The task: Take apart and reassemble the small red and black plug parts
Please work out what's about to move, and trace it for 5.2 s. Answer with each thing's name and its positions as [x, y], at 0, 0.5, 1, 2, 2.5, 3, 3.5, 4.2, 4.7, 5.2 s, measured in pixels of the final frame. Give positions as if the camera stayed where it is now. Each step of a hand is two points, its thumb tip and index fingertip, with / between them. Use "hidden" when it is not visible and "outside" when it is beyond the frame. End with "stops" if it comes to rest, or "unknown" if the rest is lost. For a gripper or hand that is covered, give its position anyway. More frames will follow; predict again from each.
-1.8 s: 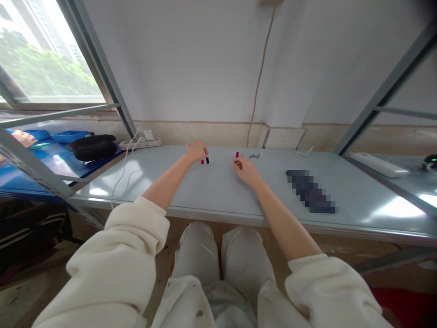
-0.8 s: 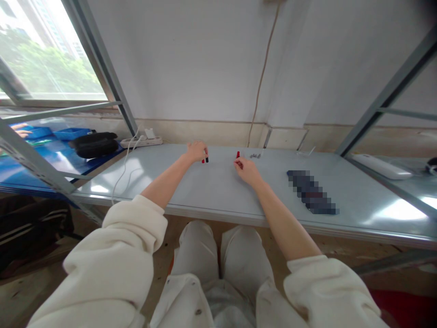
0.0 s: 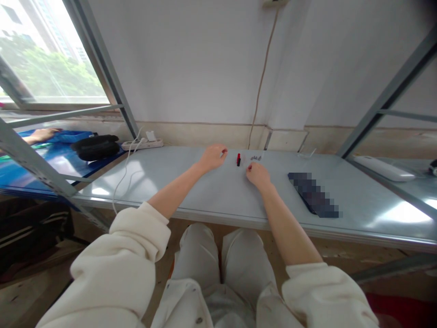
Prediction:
small black plug: [238, 162] [238, 162] [234, 163] [227, 161] [228, 162] [228, 162] [226, 159] [233, 163] [232, 164] [234, 161]
left hand: [226, 154]/[227, 153] [235, 169]/[240, 157] [233, 163]/[234, 162] [223, 163]/[223, 160] [223, 163]/[223, 161] [222, 163]/[222, 161] [223, 162]/[222, 161] [228, 163]/[227, 164] [230, 161]/[227, 165] [232, 158]/[232, 158]
right hand: [250, 169]/[248, 169] [244, 172]/[242, 170] [239, 173]/[239, 169] [237, 174]/[237, 170] [243, 161]/[242, 161] [244, 159]/[245, 160] [242, 157]/[245, 159] [238, 158]/[241, 161] stops

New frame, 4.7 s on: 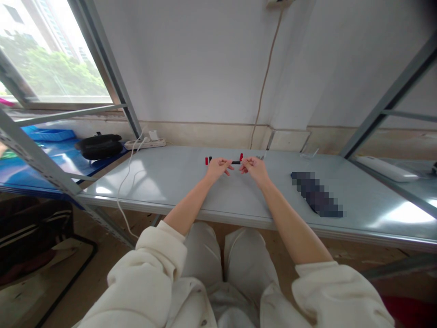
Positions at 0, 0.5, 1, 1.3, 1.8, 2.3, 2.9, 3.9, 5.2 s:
small black plug: [236, 163] [238, 160] [218, 160] stops
left hand: [234, 160]/[231, 165] [236, 158]/[235, 158] [215, 157]/[219, 157] [214, 158]/[217, 158] [213, 157]/[216, 157] [214, 157]/[216, 156] [215, 159]/[218, 153] [237, 165]/[241, 159] [233, 164]/[231, 165]
right hand: [241, 157]/[243, 163] [243, 157]/[244, 160] [244, 161]/[244, 161] [244, 161]/[243, 162] [244, 162]/[243, 162] [244, 162]/[242, 163] [245, 163]/[243, 164] [246, 170]/[243, 166] [250, 160]/[248, 158]

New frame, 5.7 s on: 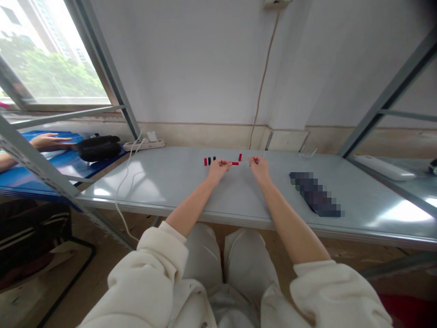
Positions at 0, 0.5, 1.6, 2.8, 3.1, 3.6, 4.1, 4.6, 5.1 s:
small red plug: [235, 164] [238, 160] [240, 161] [219, 161] [218, 161] [218, 161] [217, 163] [220, 167] [224, 172]
left hand: [232, 164]/[230, 165] [234, 164]/[235, 160] [237, 157]/[240, 155] [217, 158]/[219, 159] [216, 158]/[219, 158] [216, 158]/[218, 158] [222, 153]/[224, 151] [239, 161]/[240, 152] [221, 173]/[216, 158]
right hand: [249, 157]/[249, 161] [249, 158]/[249, 160] [240, 166]/[239, 163] [239, 167]/[237, 162] [239, 166]/[237, 162] [241, 167]/[238, 163] [248, 167]/[246, 164] [248, 168]/[247, 165] [226, 174]/[225, 166]

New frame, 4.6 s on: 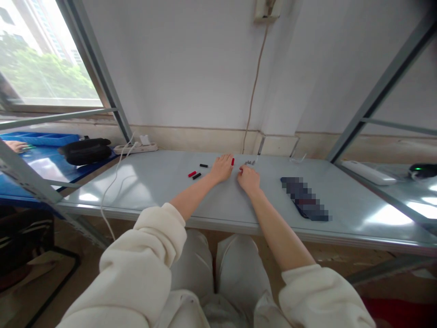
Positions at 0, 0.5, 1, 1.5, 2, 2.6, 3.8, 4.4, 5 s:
small red plug: [233, 161] [233, 161] [233, 161] [233, 161] [233, 161] [233, 161] [231, 162] [215, 160] [219, 166]
left hand: [232, 166]/[233, 156] [214, 177]/[209, 162] [209, 178]/[201, 160] [204, 174]/[198, 162] [204, 173]/[199, 162] [212, 170]/[210, 158] [230, 161]/[231, 161] [212, 161]/[210, 161] [215, 167]/[215, 166]
right hand: [241, 173]/[240, 170] [219, 178]/[218, 170] [214, 175]/[211, 167] [211, 174]/[209, 167] [211, 174]/[209, 166] [237, 172]/[233, 166] [234, 171]/[233, 167] [233, 169]/[233, 166] [238, 157]/[238, 158]

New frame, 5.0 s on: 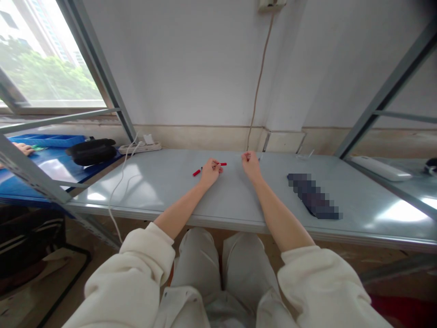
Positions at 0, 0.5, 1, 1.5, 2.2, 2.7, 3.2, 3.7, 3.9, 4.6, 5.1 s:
left hand: [219, 165]/[219, 164] [221, 165]/[219, 165] [223, 165]/[220, 166] [222, 164]/[220, 163] [216, 162]/[216, 161] [214, 162]/[215, 160] [204, 156]/[204, 153] [204, 166]/[198, 157] [202, 166]/[198, 158] [203, 164]/[202, 156] [202, 162]/[202, 156]
right hand: [242, 155]/[242, 155] [236, 155]/[239, 159] [235, 156]/[238, 160] [226, 166]/[227, 168] [225, 169]/[226, 169] [224, 169]/[225, 169] [225, 173]/[230, 165] [226, 174]/[229, 166] [227, 174]/[229, 167] [229, 172]/[231, 170] [229, 166]/[232, 163]

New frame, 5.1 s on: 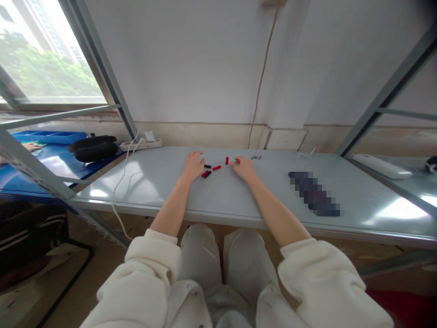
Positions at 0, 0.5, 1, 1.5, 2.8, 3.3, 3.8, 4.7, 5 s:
small red plug: [227, 160] [221, 163] [221, 163] [226, 149] [229, 155] [229, 155] [229, 160] [240, 156] [241, 157]
left hand: [203, 159]/[204, 154] [205, 160]/[206, 156] [213, 165]/[215, 159] [220, 148]/[217, 141] [228, 154]/[229, 154] [226, 152]/[227, 154] [229, 154]/[228, 157] [227, 164]/[227, 166] [226, 165]/[227, 167]
right hand: [231, 164]/[233, 161] [224, 166]/[225, 161] [227, 165]/[226, 165] [232, 152]/[232, 154] [238, 150]/[239, 158] [239, 149]/[240, 163] [229, 158]/[230, 159] [239, 160]/[242, 161] [239, 161]/[241, 162]

